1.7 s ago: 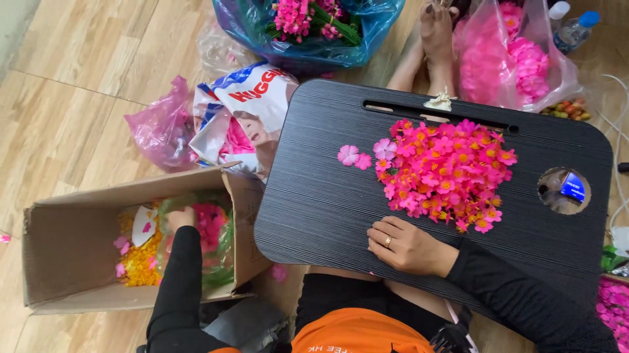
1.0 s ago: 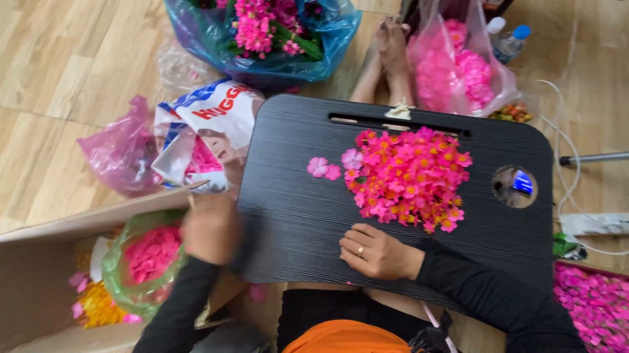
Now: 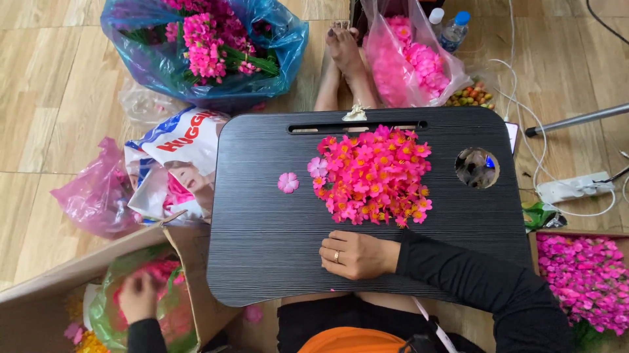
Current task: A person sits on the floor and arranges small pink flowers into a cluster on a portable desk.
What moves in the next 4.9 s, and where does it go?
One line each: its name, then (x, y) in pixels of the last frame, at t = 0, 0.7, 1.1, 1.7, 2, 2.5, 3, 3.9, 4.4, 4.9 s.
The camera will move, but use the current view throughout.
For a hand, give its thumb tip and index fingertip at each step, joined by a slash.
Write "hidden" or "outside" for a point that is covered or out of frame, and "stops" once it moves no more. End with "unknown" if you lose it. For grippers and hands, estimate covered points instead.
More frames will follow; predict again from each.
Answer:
light pink flower petal: (288, 182) (288, 182) (288, 182) (288, 182) (288, 182) (288, 182) (288, 182) (309, 165) (328, 165) (336, 166)
pale pink flower petal: (317, 168) (317, 168) (317, 168) (310, 159) (309, 157) (342, 145) (347, 147) (331, 181) (333, 165) (340, 166)
left hand: (146, 275)/(144, 277) (175, 251)/(175, 243) (311, 167)/(319, 160) (298, 168)/(307, 162) (304, 158)/(305, 158) (331, 151)/(334, 143) (338, 154)/(343, 145) (308, 167)/(301, 162) (328, 164)/(332, 160) (335, 165)/(338, 162)
right hand: (327, 260)/(326, 259) (327, 261)/(327, 261) (321, 257)/(318, 249) (308, 179)/(313, 175) (316, 186)/(306, 182) (354, 156)/(352, 150) (353, 155)/(349, 151) (342, 182)/(330, 178) (343, 176)/(336, 163) (347, 175)/(340, 163)

